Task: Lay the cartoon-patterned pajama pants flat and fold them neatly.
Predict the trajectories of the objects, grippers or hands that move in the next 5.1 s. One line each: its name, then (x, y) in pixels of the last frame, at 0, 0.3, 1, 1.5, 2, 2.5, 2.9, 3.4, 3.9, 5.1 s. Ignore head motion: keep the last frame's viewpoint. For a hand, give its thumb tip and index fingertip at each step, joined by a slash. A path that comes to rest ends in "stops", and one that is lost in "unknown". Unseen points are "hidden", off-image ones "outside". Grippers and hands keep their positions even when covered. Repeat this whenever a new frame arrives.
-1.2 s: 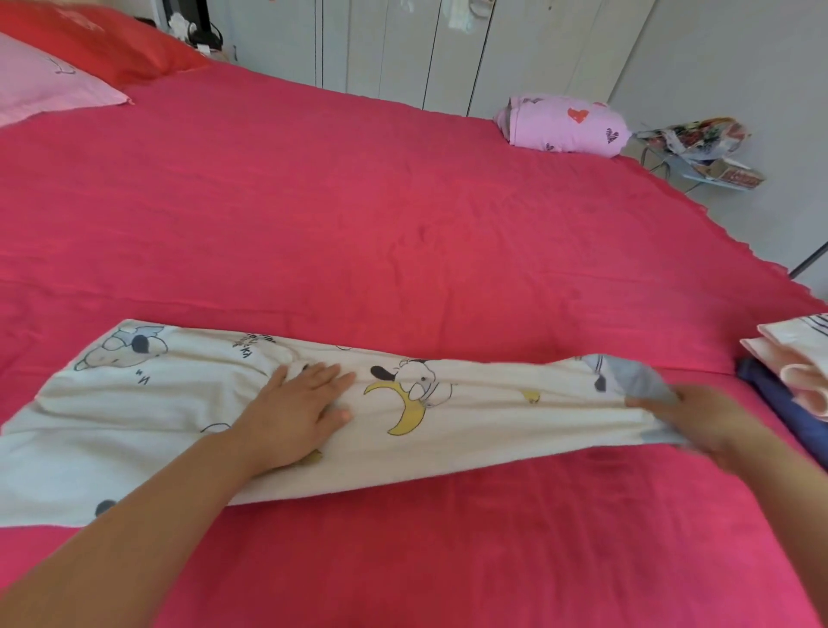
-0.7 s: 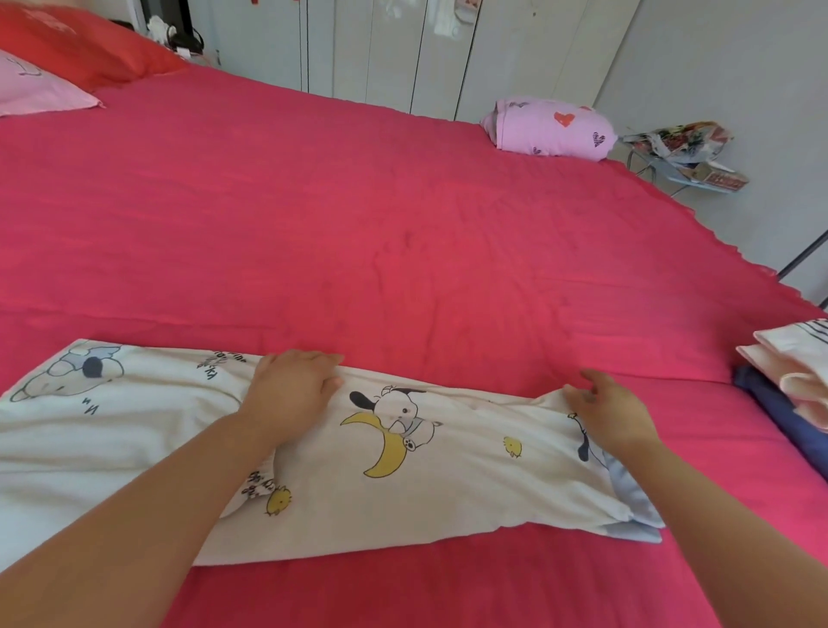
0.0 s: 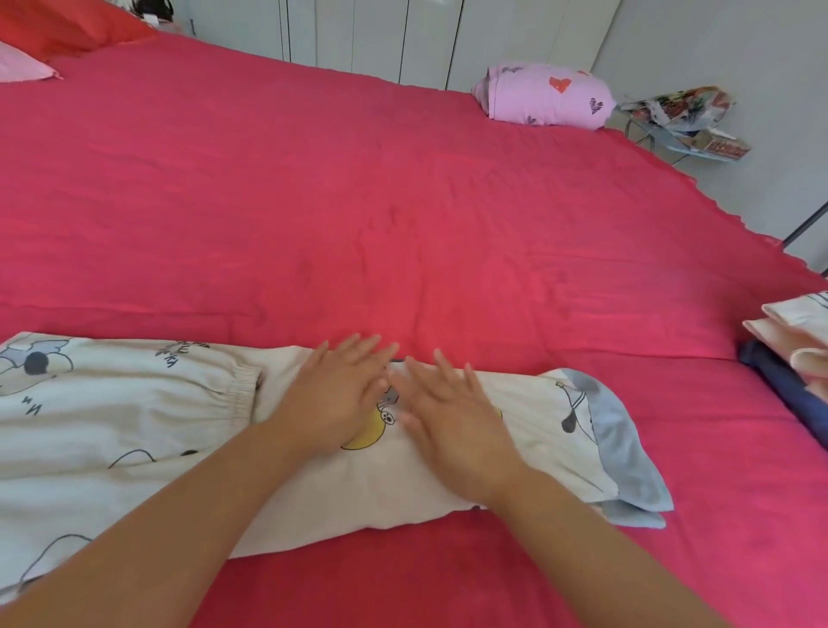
white cartoon-patterned pajama pants: (317, 466) (320, 472) (276, 455) (198, 459) (134, 454) (163, 458) (152, 454) (157, 454) (163, 454) outside
left hand: (381, 373)/(391, 336) (387, 395)/(383, 359) (429, 473)/(411, 399) (351, 440)/(354, 378) (222, 432)/(257, 370) (320, 474)/(357, 453) (244, 480)/(293, 471) (316, 412)/(321, 359) (252, 458)/(260, 372) outside
right hand: (400, 405)/(389, 366) (554, 399)/(560, 372) (596, 466)/(635, 454) (523, 382)/(536, 388) (335, 440)/(325, 401) (382, 512)/(435, 421) (452, 465)/(458, 385) (395, 381)/(389, 331) (412, 428)/(448, 388) outside

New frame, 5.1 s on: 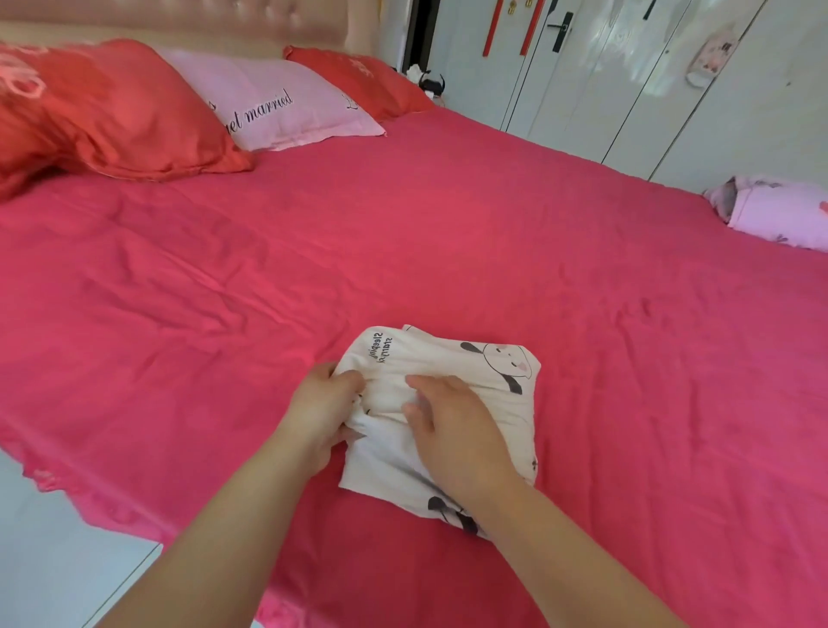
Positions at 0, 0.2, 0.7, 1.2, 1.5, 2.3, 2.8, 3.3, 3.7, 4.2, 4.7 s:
white cartoon-patterned pajama pants: (437, 421) (444, 429) (459, 438) (456, 444) (453, 440) outside outside outside outside outside outside
left hand: (363, 387)/(368, 382) (372, 394)/(377, 382) (377, 387)/(385, 336) (444, 401)/(436, 361) (407, 376)/(391, 349) (766, 523)/(740, 512) outside outside outside outside outside
right hand: (402, 393)/(404, 358) (446, 482)/(451, 391) (512, 426)/(513, 385) (485, 407)/(481, 372) (503, 430)/(523, 393) outside outside outside outside outside outside

